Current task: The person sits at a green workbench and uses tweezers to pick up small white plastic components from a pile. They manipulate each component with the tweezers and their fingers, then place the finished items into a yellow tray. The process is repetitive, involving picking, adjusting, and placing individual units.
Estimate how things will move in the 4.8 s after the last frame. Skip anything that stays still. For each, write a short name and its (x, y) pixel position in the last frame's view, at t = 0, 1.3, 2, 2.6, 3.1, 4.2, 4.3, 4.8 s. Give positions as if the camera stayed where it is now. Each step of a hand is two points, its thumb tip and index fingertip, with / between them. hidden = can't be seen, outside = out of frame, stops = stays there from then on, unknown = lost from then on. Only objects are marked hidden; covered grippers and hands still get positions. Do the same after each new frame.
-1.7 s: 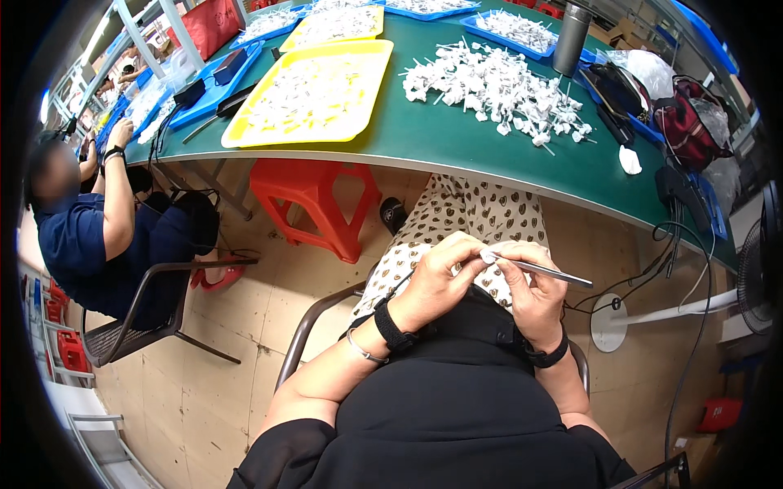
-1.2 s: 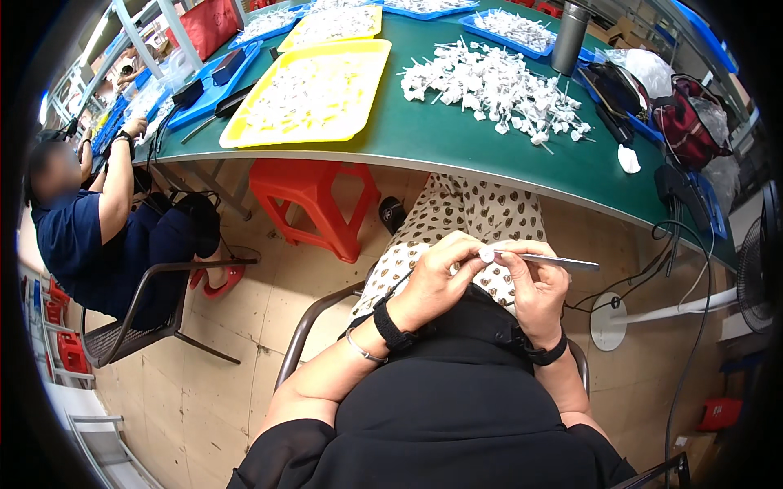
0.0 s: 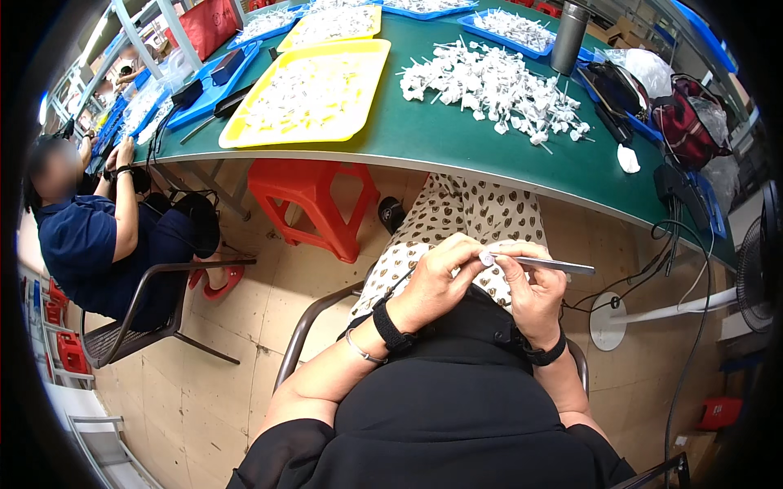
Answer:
metal tweezers: (546, 263) (549, 261) (545, 261) (549, 259) (548, 258) (564, 252) (566, 250) (556, 253)
small white plastic component: (486, 257) (487, 256) (487, 258) (487, 258) (486, 256) (494, 240) (480, 213) hidden
left hand: (480, 265)/(486, 254) (481, 266)/(486, 255) (478, 266)/(486, 254) (481, 265)/(486, 255) (483, 263)/(483, 256) (484, 249)/(489, 239) (473, 221)/(477, 211) (350, 68)/(340, 40)
right hand: (496, 257)/(498, 251) (500, 259)/(500, 250) (497, 256)/(497, 253) (502, 253)/(499, 251) (502, 252)/(499, 250) (531, 248)/(532, 234) (534, 244)/(533, 231) (515, 250)/(517, 236)

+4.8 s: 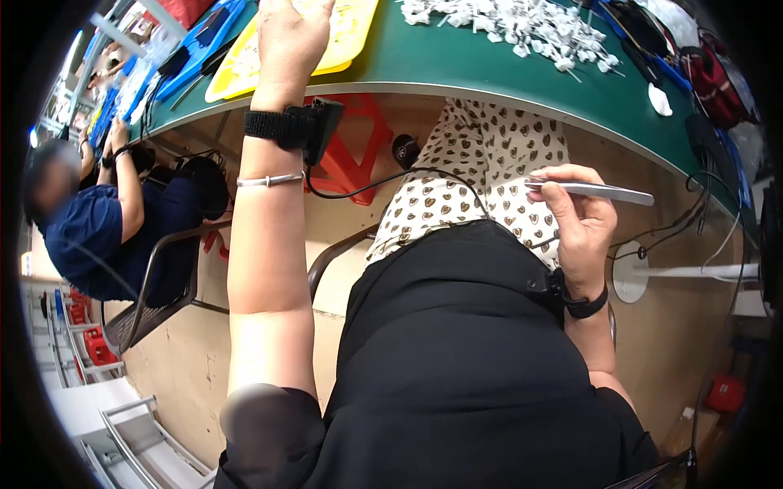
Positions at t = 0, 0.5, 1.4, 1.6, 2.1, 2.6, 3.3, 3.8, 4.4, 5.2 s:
metal tweezers: (592, 191) (541, 196) (584, 182) (588, 183) (590, 192) (585, 201) (581, 201) stops
small white plastic component: hidden (455, 17) (473, 140) (485, 168) (507, 190) (507, 189) (508, 192) (506, 196) stops
left hand: outside (449, 18)/(466, 15) (480, 150)/(485, 146) (494, 180)/(497, 176) (509, 203)/(511, 191) (506, 200)/(510, 196) (509, 206)/(513, 202) stops
right hand: (545, 185)/(546, 169) (491, 207)/(501, 197) (542, 189)/(537, 167) (547, 192)/(542, 169) (545, 190)/(549, 168) (531, 196)/(534, 180) (526, 196)/(526, 188) (525, 197)/(524, 190) (529, 197)/(527, 190) (523, 200)/(527, 196)

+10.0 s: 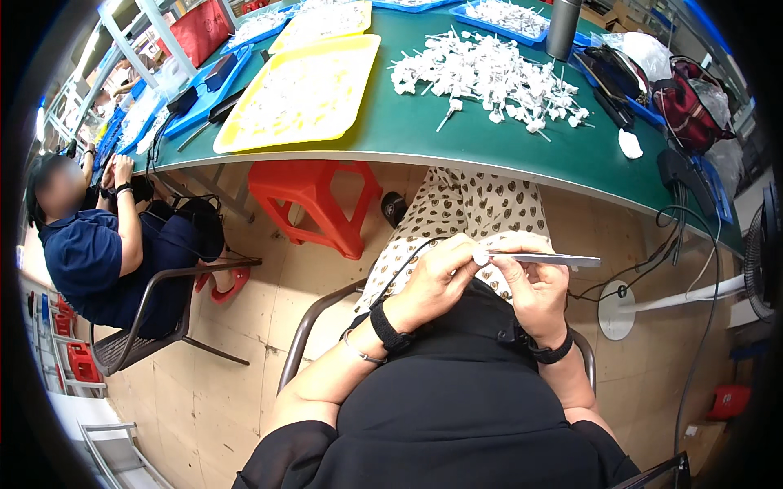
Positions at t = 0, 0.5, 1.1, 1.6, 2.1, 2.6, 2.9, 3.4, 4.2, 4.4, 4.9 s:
metal tweezers: (546, 258) (542, 261) (545, 257) (545, 257) (535, 269) (551, 250) (550, 246) (556, 241) (555, 243) (566, 236) (545, 246)
small white plastic component: (481, 256) (482, 256) (483, 259) (483, 260) (480, 262) (479, 256) (479, 255) (430, 189) hidden hidden hidden
small white plastic component: (454, 108) (454, 108) (454, 108) (454, 108) (454, 108) (454, 108) (454, 108) (454, 108) (455, 106) (468, 149) (471, 243)
left hand: (481, 262)/(485, 258) (479, 262)/(486, 253) (481, 264)/(488, 255) (480, 266)/(493, 254) (479, 266)/(486, 260) (480, 262)/(491, 252) (469, 259)/(490, 240) (423, 187)/(435, 169) (449, 113)/(436, 112) (465, 160)/(471, 165) (476, 253)/(482, 246)
right hand: (495, 255)/(495, 249) (490, 255)/(494, 248) (493, 255)/(497, 251) (492, 257)/(496, 254) (486, 263)/(489, 257) (506, 252)/(507, 239) (508, 247)/(511, 232) (522, 239)/(520, 229) (514, 243)/(515, 231) (536, 232)/(533, 223) (507, 248)/(508, 230)

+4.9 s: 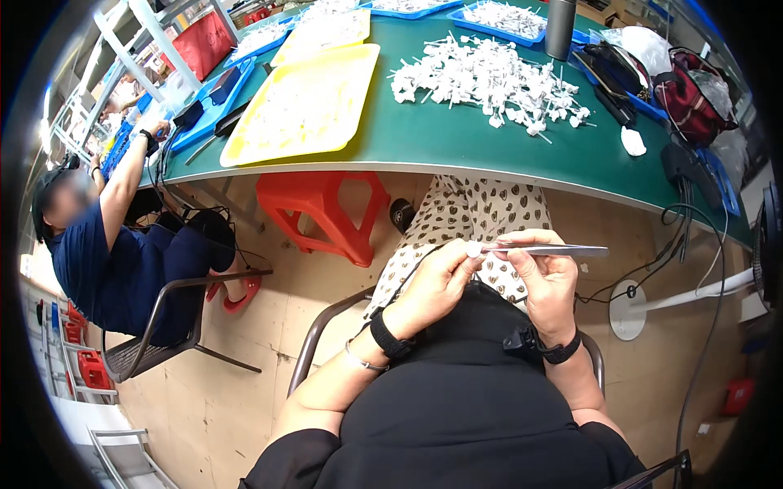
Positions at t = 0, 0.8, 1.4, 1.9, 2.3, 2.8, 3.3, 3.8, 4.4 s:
small white plastic component: (473, 248) (482, 260) stops
right hand: (509, 252)/(510, 235) (495, 256)/(493, 249) stops

